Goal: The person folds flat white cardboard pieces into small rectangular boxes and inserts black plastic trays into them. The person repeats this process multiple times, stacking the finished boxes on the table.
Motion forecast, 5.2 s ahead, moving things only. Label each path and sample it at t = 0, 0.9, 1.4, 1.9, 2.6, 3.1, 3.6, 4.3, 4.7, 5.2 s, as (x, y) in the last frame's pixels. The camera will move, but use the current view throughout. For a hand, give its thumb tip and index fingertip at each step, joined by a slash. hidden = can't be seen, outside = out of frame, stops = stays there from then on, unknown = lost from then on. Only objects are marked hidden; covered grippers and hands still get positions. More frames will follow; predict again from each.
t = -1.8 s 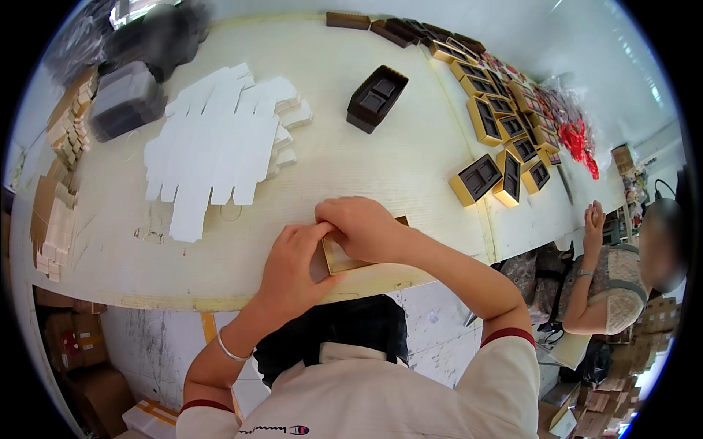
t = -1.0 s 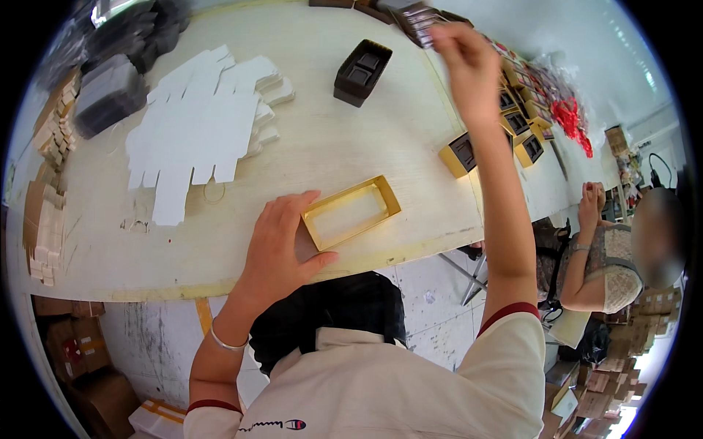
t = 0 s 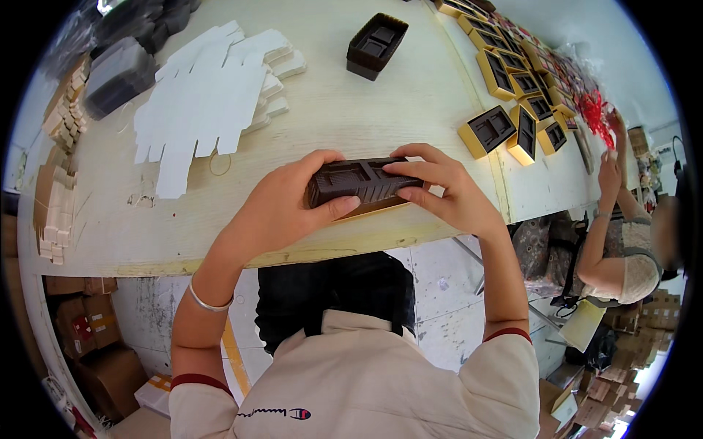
gold and white cardboard box: (368, 209) (358, 190) (365, 188) (486, 86) (486, 93) stops
black plastic tray: (364, 182) (358, 185) (362, 177) (420, 136) (491, 88) stops
gold and white cardboard box: (201, 104) (201, 104) (201, 104) (195, 106) (361, 198) (357, 176) (355, 213) (343, 203) (327, 210) (346, 210)
left hand: (352, 209)/(337, 163) (323, 213)/(357, 174) (322, 228)/(350, 181) (193, 159)/(175, 115) (297, 231)/(312, 223) (327, 225)/(339, 208) (344, 271)/(346, 253) (329, 200)/(324, 164) (302, 207)/(339, 180) (295, 186)/(303, 177)
right hand: (403, 199)/(387, 172) (397, 207)/(381, 177) (405, 195)/(392, 165) (473, 106)/(476, 64) (407, 247)/(403, 247) (369, 211)/(372, 202) (373, 266)/(371, 246) (353, 241)/(346, 193) (387, 248)/(373, 209) (350, 253)/(349, 238)

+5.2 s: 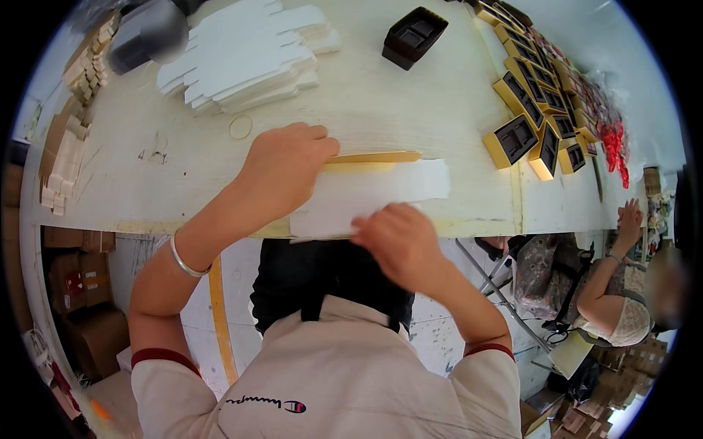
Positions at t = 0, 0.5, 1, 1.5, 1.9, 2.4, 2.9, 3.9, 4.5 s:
gold and white cardboard box: (362, 193) (362, 199) (352, 208) (352, 176) (349, 170) (338, 172) (341, 171) (341, 176) (359, 179)
left hand: (314, 161)/(324, 154) (318, 171)/(328, 170) (320, 195)/(348, 184) (320, 213)/(344, 194) (342, 227)/(347, 201) (344, 226)/(342, 222) (346, 227)/(347, 213) (338, 236)/(333, 232) (329, 245)/(326, 230)
right hand: (359, 237)/(362, 222) (364, 250)/(361, 226) (371, 226)/(367, 220) (354, 235)/(362, 224) (359, 224)/(369, 217) (375, 251)/(357, 235) (358, 221)/(363, 200) (367, 239)/(360, 230) (353, 247)/(355, 238)

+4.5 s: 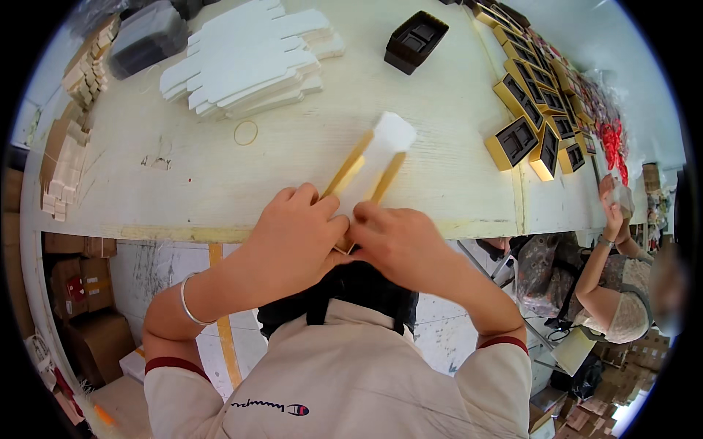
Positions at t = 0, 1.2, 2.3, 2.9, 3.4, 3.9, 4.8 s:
gold and white cardboard box: (362, 184) (352, 164) (352, 165) (346, 164) (347, 175) stops
left hand: (334, 250)/(331, 235) (351, 218)/(350, 207) (344, 222)/(344, 218) (345, 221)/(343, 216) (346, 232)/(339, 217) (343, 213)/(345, 195) (334, 226)/(338, 222)
right hand: (358, 251)/(360, 242) (368, 222)/(366, 214) (347, 129)/(343, 123) (379, 245)/(362, 231) (363, 230)/(367, 218) (364, 216)/(363, 201) (365, 229)/(367, 216)

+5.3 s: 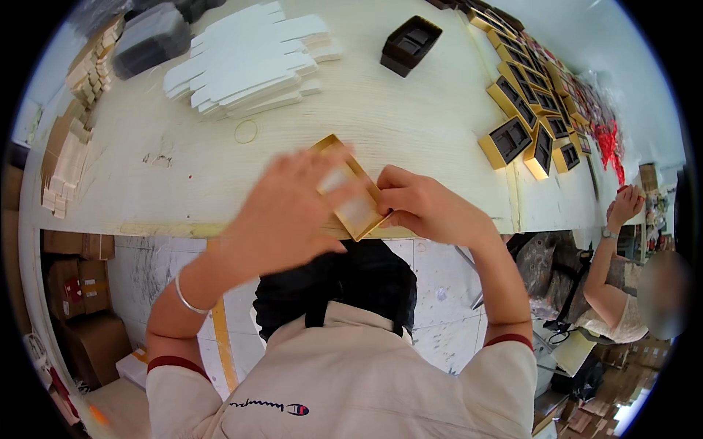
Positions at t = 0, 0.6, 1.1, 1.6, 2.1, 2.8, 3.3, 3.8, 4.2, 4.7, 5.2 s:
gold and white cardboard box: (346, 188) (371, 192) (372, 189) (370, 180) (392, 189) (371, 194) (367, 195) (490, 115) (496, 118) stops
black plastic tray: (412, 42) (412, 42) (412, 42) (420, 34) (400, 175) (370, 188) (367, 189) (494, 111) (502, 114) stops
gold and white cardboard box: (245, 55) (245, 55) (245, 55) (245, 55) (245, 55) (245, 55) (245, 55) (236, 57) (252, 43) (367, 188) (365, 189)
gold box with black tray: (505, 143) (505, 143) (505, 143) (505, 143) (505, 143) (505, 143) (505, 143) (542, 150) stops
left hand: (340, 231)/(356, 183) (359, 229)/(363, 164) (355, 219)/(353, 163) (355, 208)/(345, 155) (366, 228)/(348, 139) (352, 225)/(348, 167) (356, 224)/(356, 167) (237, 113)/(229, 74) (211, 80)/(215, 66) (345, 240)/(349, 228) (349, 239)/(352, 224)
right hand: (383, 227)/(393, 214) (405, 179)/(388, 172) (398, 172)/(382, 157) (408, 59)/(416, 57) (460, 153)/(453, 168) (406, 200)/(420, 192) (380, 233)/(386, 168) (495, 132)/(502, 106) (463, 153)/(477, 113) (384, 241)/(389, 224) (388, 242)/(386, 228)

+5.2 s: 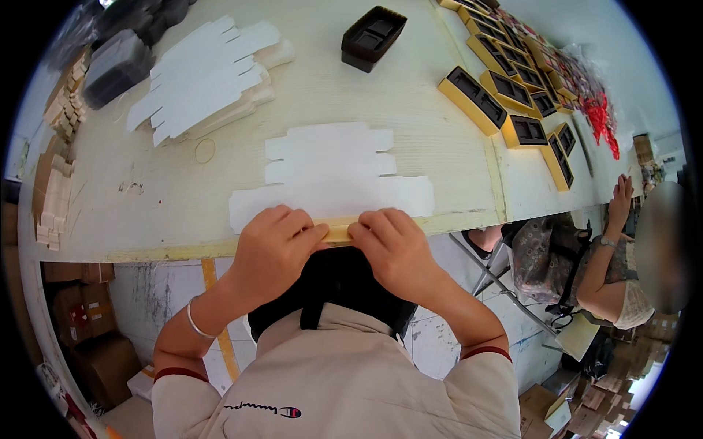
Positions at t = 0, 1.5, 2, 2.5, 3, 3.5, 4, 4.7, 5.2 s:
gold and white cardboard box: (331, 192) (336, 213) (336, 197) (344, 188) (332, 179) (324, 181) (327, 179) (317, 180) (320, 178)
left hand: (319, 245)/(321, 229) (330, 194)/(331, 196) (320, 228)/(322, 197) (309, 245)/(324, 222) (336, 233)/(334, 229) (343, 263)/(340, 224) (324, 222)/(328, 204) (328, 245)/(329, 219) (319, 243)/(317, 239)
right hand: (361, 244)/(356, 231) (349, 250)/(345, 240) (349, 204)/(362, 182) (353, 246)/(361, 227) (367, 245)/(348, 221) (361, 249)/(347, 231) (347, 226)/(352, 219) (357, 240)/(348, 215) (341, 243)/(342, 231)

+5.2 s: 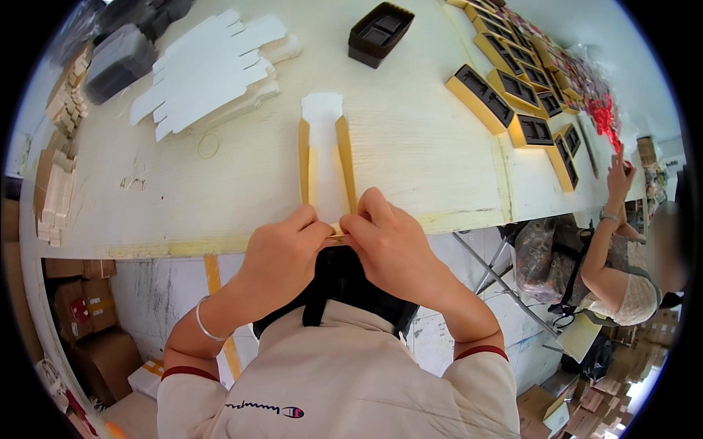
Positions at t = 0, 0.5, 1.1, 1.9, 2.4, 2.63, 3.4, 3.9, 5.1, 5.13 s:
gold and white cardboard box: (327, 176) (359, 193) (346, 191) (343, 178) (337, 177) (337, 179) (345, 180) (342, 181) (356, 214) (356, 214)
black plastic tray: (381, 30) (381, 30) (381, 30) (381, 30) (381, 30) (381, 30) (381, 30) (381, 30) (374, 179) (370, 180)
left hand: (326, 241)/(324, 237) (317, 259)/(310, 244) (328, 245)/(345, 232) (345, 232)/(346, 227) (347, 237)/(347, 220) (341, 225)/(342, 203) (333, 238)/(332, 230) (320, 212)/(324, 149) (333, 222)/(353, 148) (329, 218)/(351, 147)
right hand: (348, 241)/(349, 230) (345, 257)/(340, 240) (353, 252)/(365, 208) (366, 240)/(363, 225) (371, 239)/(361, 222) (359, 216)/(362, 208) (370, 238)/(362, 231) (407, 189)/(382, 181) (449, 180)/(421, 157) (438, 187)/(423, 156)

